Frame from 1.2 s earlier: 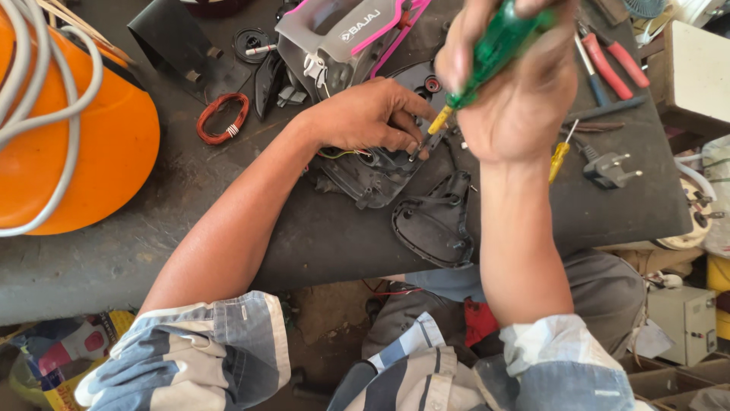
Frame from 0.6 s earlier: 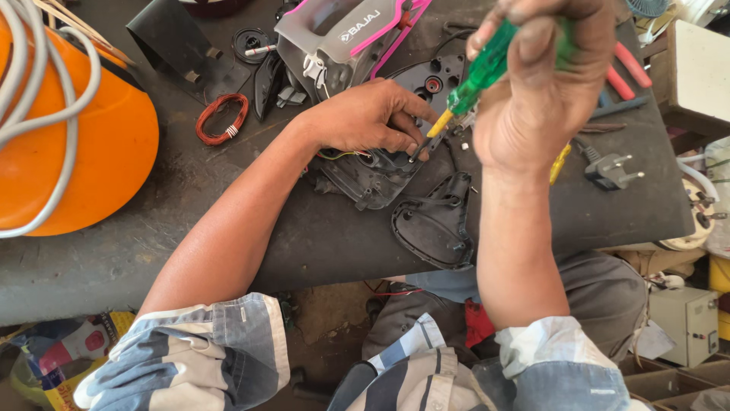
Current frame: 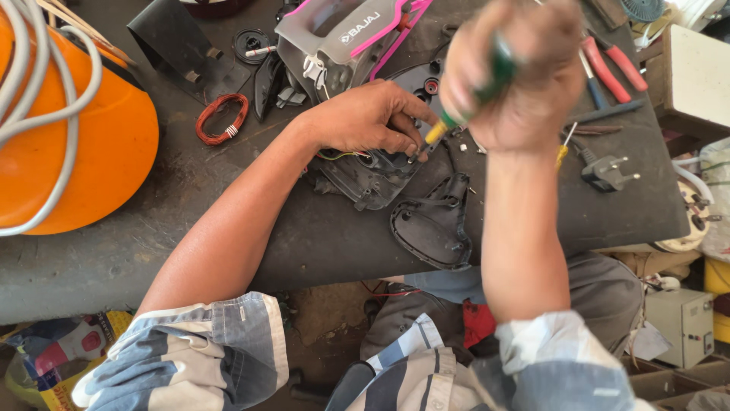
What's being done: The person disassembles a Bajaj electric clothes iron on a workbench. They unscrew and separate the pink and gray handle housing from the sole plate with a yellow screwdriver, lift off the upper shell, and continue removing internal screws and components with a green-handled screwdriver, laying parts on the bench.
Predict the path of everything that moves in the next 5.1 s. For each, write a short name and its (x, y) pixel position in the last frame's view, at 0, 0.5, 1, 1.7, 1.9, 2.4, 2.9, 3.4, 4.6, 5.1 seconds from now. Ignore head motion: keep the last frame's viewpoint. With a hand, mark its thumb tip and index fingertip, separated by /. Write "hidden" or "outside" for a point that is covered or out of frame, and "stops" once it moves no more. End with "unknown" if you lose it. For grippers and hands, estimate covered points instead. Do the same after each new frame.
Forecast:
green-handled screwdriver: (477, 89) (471, 99) (510, 70) (493, 65) (482, 78) (489, 80) (494, 72) (495, 65) (492, 74) (487, 70)
left hand: (408, 151)/(445, 126) (407, 151)/(447, 125) (459, 138)/(476, 123) (462, 138)/(469, 140) (455, 143)/(468, 126) (455, 147)/(465, 133) (457, 144)/(461, 135) (463, 143)/(463, 141) (464, 147)/(466, 130) (464, 141)/(466, 124)
right hand: (575, 51)/(532, 60) (583, 34)/(536, 75) (575, 29)/(547, 43) (539, 54)/(489, 56) (498, 82)/(490, 48) (522, 87)/(500, 56) (550, 74)/(517, 54) (545, 78)/(525, 41) (521, 89)/(531, 45) (506, 94)/(517, 36)

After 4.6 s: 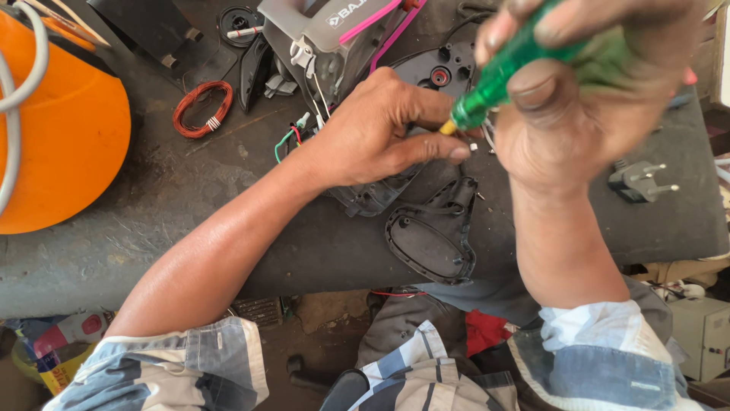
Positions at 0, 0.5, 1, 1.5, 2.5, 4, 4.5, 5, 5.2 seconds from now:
green-handled screwdriver: (497, 75) (493, 69) (511, 66) (507, 66) (506, 57) (503, 63) stops
left hand: (464, 159)/(469, 138) (464, 153)/(468, 130) (463, 154)/(473, 129) (464, 152)/(471, 128) (468, 143)/(473, 120) (471, 149)/(473, 132) (464, 149)/(473, 132) (461, 148)/(469, 136) (479, 154)/(476, 125)
right hand: (536, 98)/(553, 37) (515, 102)/(536, 23) (569, 81)/(559, 30) (570, 82)/(567, 9) (560, 66)/outside (582, 83)/(566, 33) (590, 69)/(575, 9) (577, 62)/(556, 13) (553, 98)/(564, 49)

